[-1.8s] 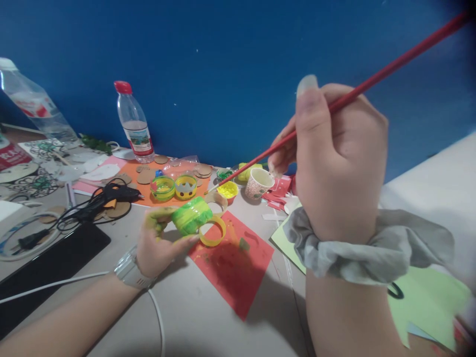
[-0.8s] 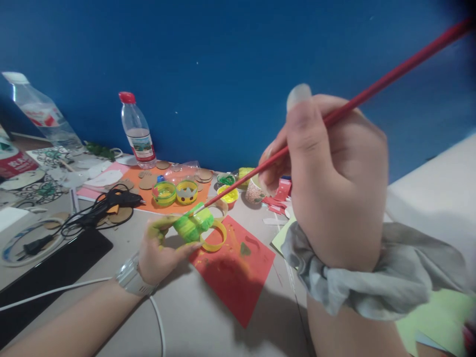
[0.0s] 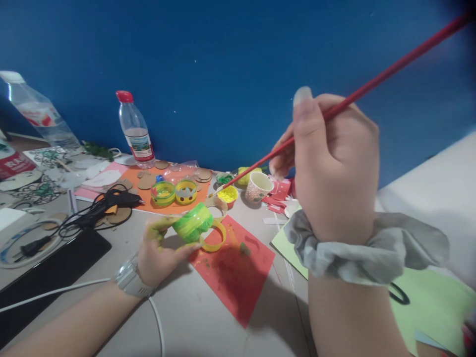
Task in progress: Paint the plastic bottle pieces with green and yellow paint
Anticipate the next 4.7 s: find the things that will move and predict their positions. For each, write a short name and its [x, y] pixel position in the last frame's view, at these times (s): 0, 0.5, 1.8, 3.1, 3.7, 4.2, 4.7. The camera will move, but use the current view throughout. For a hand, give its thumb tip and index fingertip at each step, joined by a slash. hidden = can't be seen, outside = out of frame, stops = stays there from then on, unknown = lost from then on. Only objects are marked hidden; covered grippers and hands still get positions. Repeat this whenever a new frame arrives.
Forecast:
green and yellow painted bottle piece: [193, 223] [195, 222] [192, 219] [192, 250] [204, 208] [203, 231] [201, 232]
long red paintbrush: [286, 145] [280, 149] [287, 145] [265, 192] [361, 155] hidden hidden
right hand: [309, 89]/[286, 145] [308, 88]/[281, 152] [312, 89]/[285, 143] [234, 250]/[220, 189] [312, 193]/[300, 127] unknown

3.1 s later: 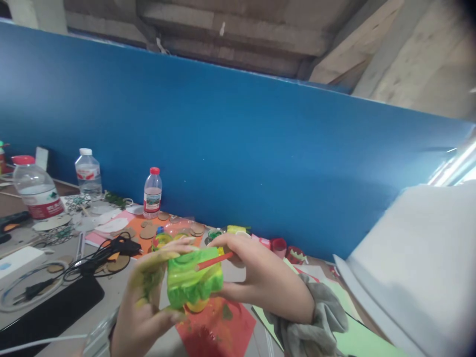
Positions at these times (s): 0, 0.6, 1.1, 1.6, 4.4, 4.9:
green and yellow painted bottle piece: [195, 279] [199, 261] [194, 282] [192, 282] [188, 290] [188, 287]
long red paintbrush: [227, 256] [257, 245] [272, 261] [256, 250] [268, 245] [270, 245]
left hand: [183, 299]/[173, 256] [198, 273]/[186, 247] [198, 291]/[186, 275] [196, 292]/[181, 276] [191, 307]/[174, 281] [192, 303]/[176, 279]
right hand: [211, 285]/[208, 253] [241, 258]/[241, 229] [282, 236]/[270, 263] [260, 229]/[256, 254] [305, 227]/[263, 248] [306, 226]/[267, 248]

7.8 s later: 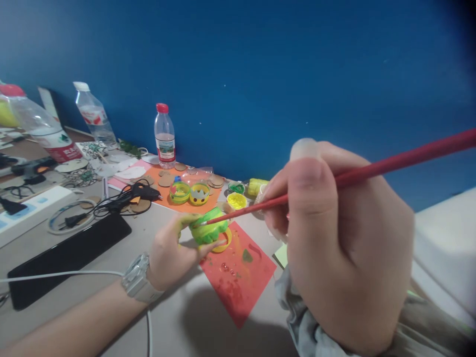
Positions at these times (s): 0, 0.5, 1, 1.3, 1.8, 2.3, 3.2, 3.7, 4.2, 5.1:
long red paintbrush: [283, 200] [309, 193] hidden [278, 207] [267, 201] [303, 189] [342, 179] [356, 188] hidden [309, 183]
left hand: [217, 236]/[197, 221] [216, 238]/[197, 221] [216, 236]/[200, 216] [215, 232]/[204, 213] [217, 233]/[204, 216] [216, 235]/[203, 214] [213, 239]/[198, 222] unknown

